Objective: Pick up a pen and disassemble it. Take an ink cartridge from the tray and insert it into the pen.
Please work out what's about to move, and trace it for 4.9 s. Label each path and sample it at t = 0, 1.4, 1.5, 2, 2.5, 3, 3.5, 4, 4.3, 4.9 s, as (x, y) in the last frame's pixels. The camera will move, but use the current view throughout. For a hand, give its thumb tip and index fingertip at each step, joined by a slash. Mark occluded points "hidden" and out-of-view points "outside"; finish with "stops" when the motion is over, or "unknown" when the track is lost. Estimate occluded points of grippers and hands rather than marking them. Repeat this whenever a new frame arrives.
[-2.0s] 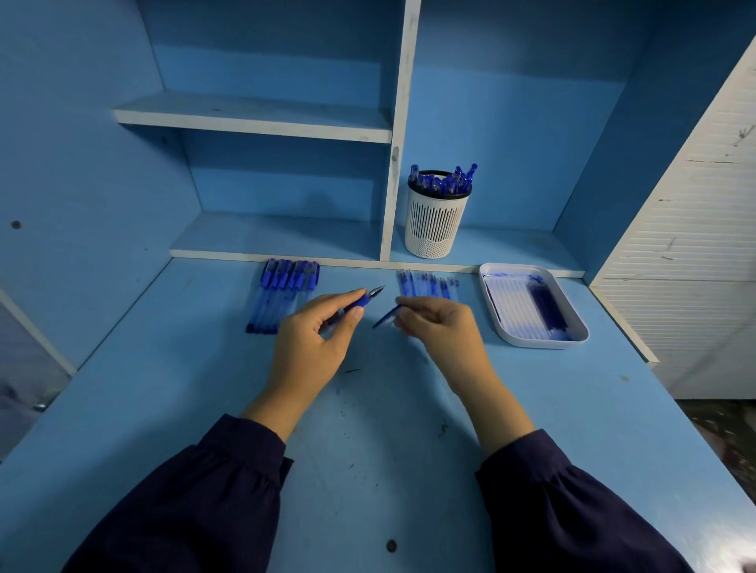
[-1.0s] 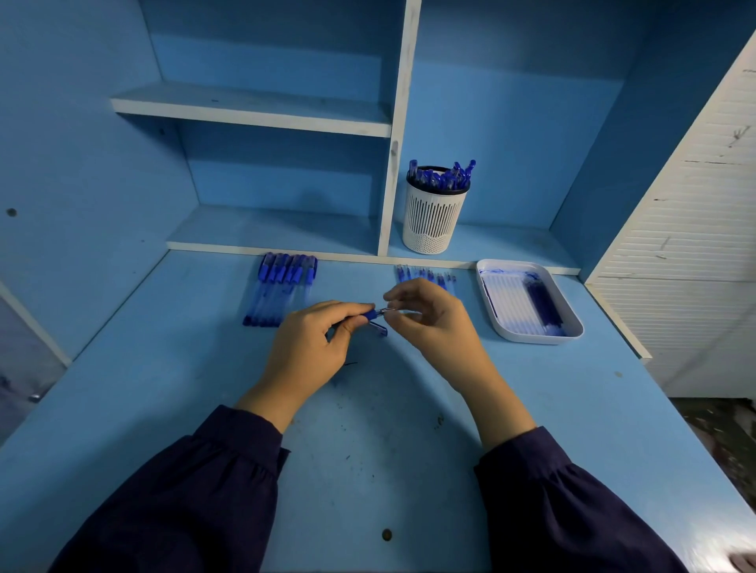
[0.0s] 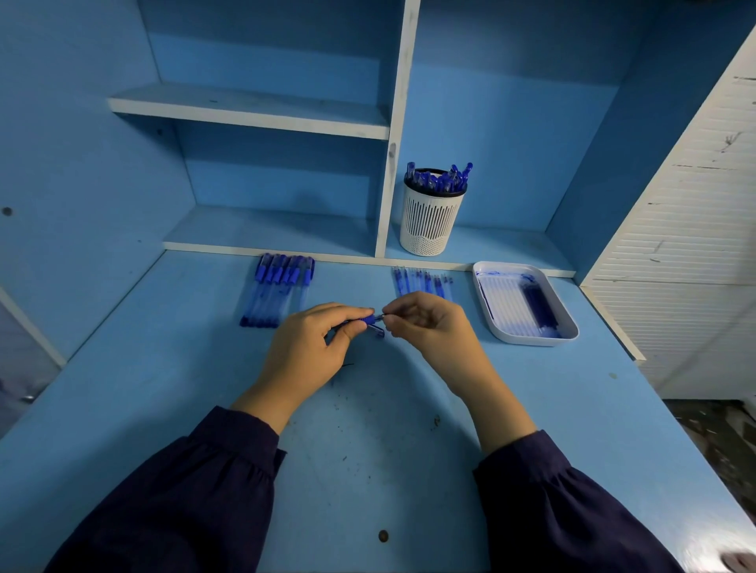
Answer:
blue pen barrel: (358, 321) (360, 322) (358, 319) (359, 310) (352, 288) (358, 282) (379, 287) (396, 292) stops
small metal pen tip: (382, 317) (392, 339) stops
clear ink-stained cartridge: hidden (383, 318) (389, 313) (419, 270) (392, 277) (396, 282) (401, 286) (401, 286) (401, 286) hidden
dark blue ink cartridge: (486, 300) (486, 300) (486, 300) (486, 300) (486, 300) (486, 300) (486, 300) (488, 297) (491, 297) (487, 281)
left hand: (360, 323)/(370, 309) (361, 322)/(370, 309) (359, 321)/(367, 306) (363, 312)/(368, 295) (350, 291)/(359, 268) (356, 284)/(364, 263) (374, 286)/(386, 268) (389, 293)/(400, 276) stops
right hand: (388, 320)/(386, 314) (391, 321)/(392, 319) (409, 311)/(408, 309) (449, 259)/(444, 247) (397, 268)/(385, 261) (389, 276)/(387, 268) (481, 265)/(476, 259) (492, 309)/(481, 301) (492, 307)/(484, 306) (497, 293)/(484, 279)

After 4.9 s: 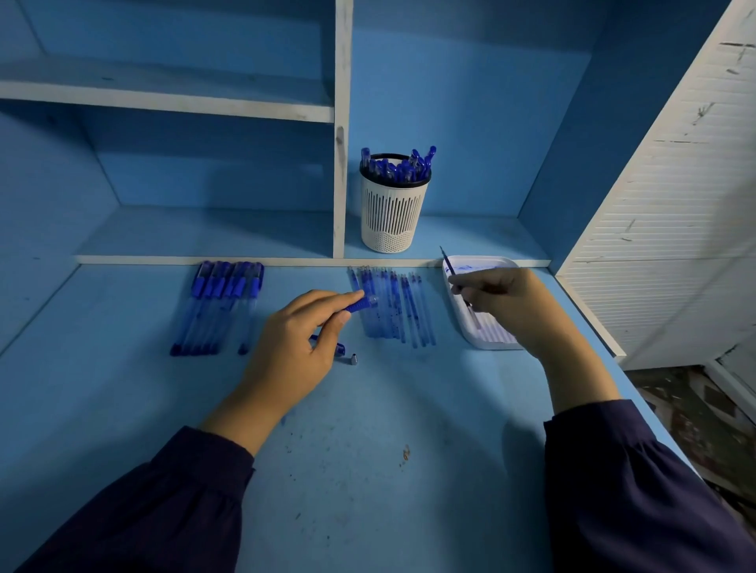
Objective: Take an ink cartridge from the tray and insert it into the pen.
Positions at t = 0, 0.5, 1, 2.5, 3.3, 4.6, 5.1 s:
blue pen barrel: (353, 307) (355, 307) (353, 306) (321, 322) (318, 334) (328, 343) (329, 344)
small metal pen tip: (353, 359) (353, 359) (353, 359) (353, 359) (360, 319) (353, 335) (355, 337)
dark blue ink cartridge: (457, 281) (426, 272) (420, 278) (349, 308) hidden hidden hidden
left hand: (345, 310)/(357, 288) (346, 311)/(359, 288) (344, 310)/(355, 287) (311, 323)/(324, 301) (311, 337)/(325, 317) (320, 345)/(337, 325) (322, 349)/(337, 327)
right hand: (469, 294)/(454, 279) (422, 275)/(428, 269) (418, 280)/(425, 275) (374, 340)/(363, 332) (372, 327)/(365, 318) (360, 337)/(358, 330) (361, 339)/(359, 335)

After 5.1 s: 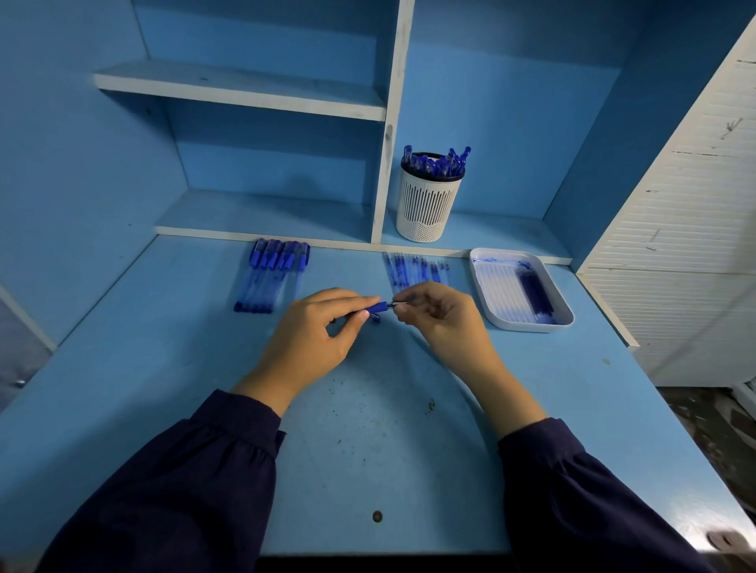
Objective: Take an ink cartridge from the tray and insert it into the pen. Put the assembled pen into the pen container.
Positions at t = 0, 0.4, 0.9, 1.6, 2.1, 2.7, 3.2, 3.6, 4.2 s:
blue pen barrel: (370, 308) (349, 294) (337, 293) (353, 303) (357, 304) (360, 300) (425, 246) (482, 135) (453, 158)
blue pen cap: (373, 318) (373, 318) (367, 308) (391, 294) (380, 298) (381, 293) (462, 231) (528, 103) hidden
small metal pen tip: (392, 305) (377, 282) (365, 280) hidden hidden hidden hidden hidden hidden
left hand: (363, 312)/(377, 294) (346, 296)/(357, 278) (334, 294)/(344, 277) (352, 306)/(365, 291) (346, 306)/(360, 288) (348, 301)/(362, 284) (362, 289)/(360, 262) (374, 277)/(364, 262) (377, 274)/(367, 254)
right hand: (397, 307)/(396, 303) (383, 300)/(389, 294) (380, 315)/(373, 312) (406, 293)/(395, 287) (390, 300)/(391, 288) (392, 293)/(391, 281) (460, 244)/(468, 221) (525, 121)/(536, 111) (454, 146)/(453, 158)

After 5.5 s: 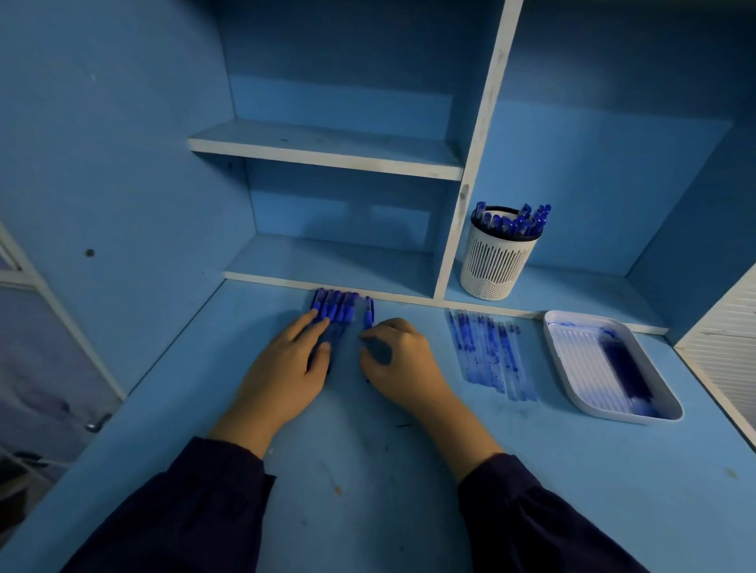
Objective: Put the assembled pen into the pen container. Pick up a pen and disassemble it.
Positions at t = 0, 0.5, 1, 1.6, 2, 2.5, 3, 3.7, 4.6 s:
blue pen barrel: (367, 334) (396, 340) (412, 355) (417, 349) (446, 375) (445, 375) (444, 378) (423, 359) (429, 380)
blue pen cap: (369, 310) (382, 315) (387, 308) (430, 317) (462, 354) (461, 353) (469, 348) (452, 376) (445, 400)
small metal pen tip: hidden hidden hidden hidden hidden hidden hidden (447, 342) (459, 381)
left hand: (325, 339)/(325, 311) (325, 339)/(326, 311) (387, 337)/(377, 301) (419, 353)/(415, 322) (446, 380)/(452, 355) (437, 377)/(445, 353) (439, 379)/(450, 345) (421, 360)/(435, 330) (422, 378)/(435, 366)
right hand: (367, 350)/(364, 334) (406, 354)/(395, 336) (425, 374)/(417, 352) (468, 359)/(468, 335) (469, 353)/(470, 342) (470, 356)/(465, 344) (475, 349)/(471, 335) (466, 375)/(465, 370) (454, 385)/(459, 370)

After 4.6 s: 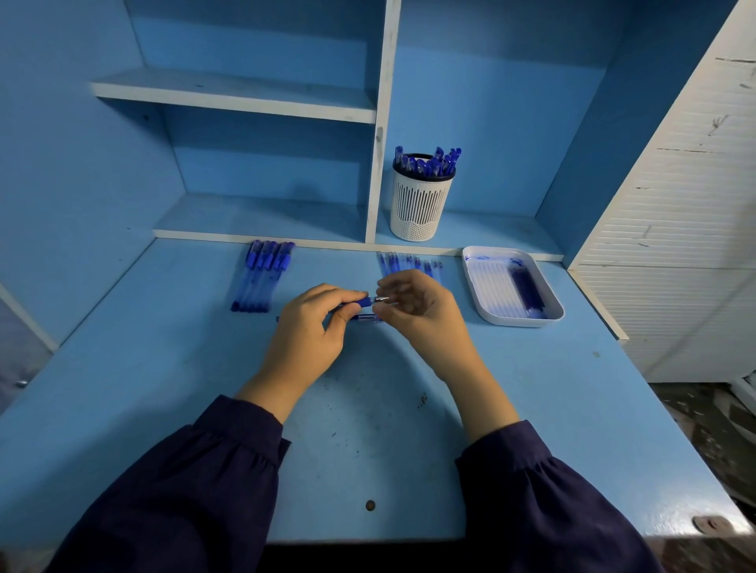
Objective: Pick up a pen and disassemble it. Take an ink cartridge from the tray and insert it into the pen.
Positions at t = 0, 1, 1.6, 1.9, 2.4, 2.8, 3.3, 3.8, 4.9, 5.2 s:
blue pen barrel: (356, 304) (358, 305) (354, 302) (355, 303) (357, 306) (355, 302) (360, 300) (357, 300) (351, 254) (352, 256)
small metal pen tip: (379, 299) (380, 304) (404, 301) (390, 324) stops
clear ink-stained cartridge: hidden hidden (379, 297) (380, 298) (380, 302) (396, 289) (412, 275) (448, 248) (383, 274) (386, 275)
left hand: (350, 303)/(361, 291) (353, 305)/(363, 294) (350, 301)/(359, 290) (351, 302)/(359, 291) (353, 304)/(362, 294) (350, 301)/(359, 291) (355, 302)/(364, 290) (355, 301)/(364, 286) (345, 254)/(355, 237) (346, 257)/(355, 241)
right hand: (376, 304)/(380, 291) (382, 302)/(382, 300) (404, 299)/(406, 297) (389, 329)/(391, 324) (385, 310)/(384, 295) (420, 283)/(419, 278) (427, 275)/(428, 262) (460, 246)/(462, 233) (376, 267)/(374, 260) (383, 264)/(379, 261)

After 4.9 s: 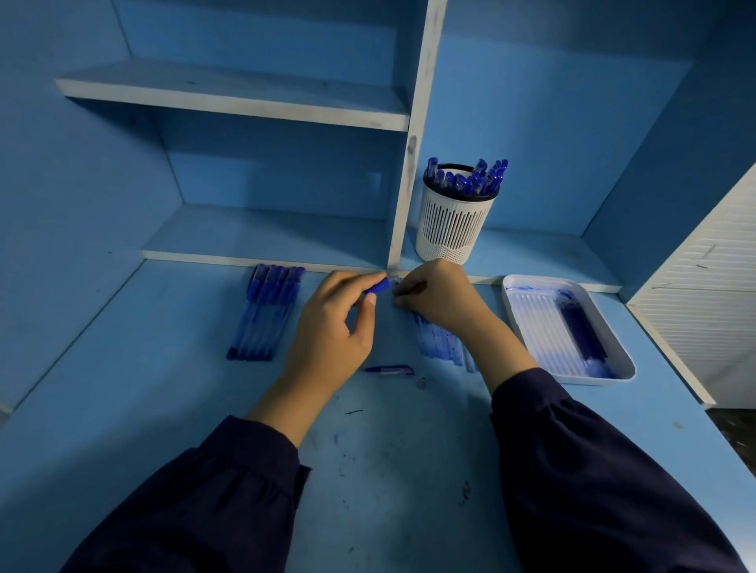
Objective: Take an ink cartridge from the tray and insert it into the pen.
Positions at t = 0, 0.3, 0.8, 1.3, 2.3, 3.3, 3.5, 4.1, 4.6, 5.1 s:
blue pen barrel: (372, 291) (374, 292) (423, 308) (451, 310) (448, 313) (453, 312) (454, 313) (447, 312) (440, 323) (418, 308)
dark blue ink cartridge: hidden hidden hidden hidden (560, 328) (513, 298) (513, 300) (485, 302) (465, 320) (441, 302)
left hand: (366, 291)/(377, 269) (366, 294)/(378, 274) (415, 308)/(428, 289) (441, 311)/(455, 292) (440, 314)/(452, 296) (442, 314)/(455, 294) (444, 315)/(457, 295) (433, 313)/(447, 293) (428, 323)/(439, 306) (407, 310)/(416, 292)
right hand: (400, 300)/(397, 290) (408, 296)/(403, 291) (543, 303)/(533, 290) (584, 324)/(563, 312) (583, 331)/(559, 321) (536, 293)/(545, 291) (535, 293)/(543, 290) (505, 303)/(507, 294) (470, 326)/(474, 320) (428, 382)/(427, 368)

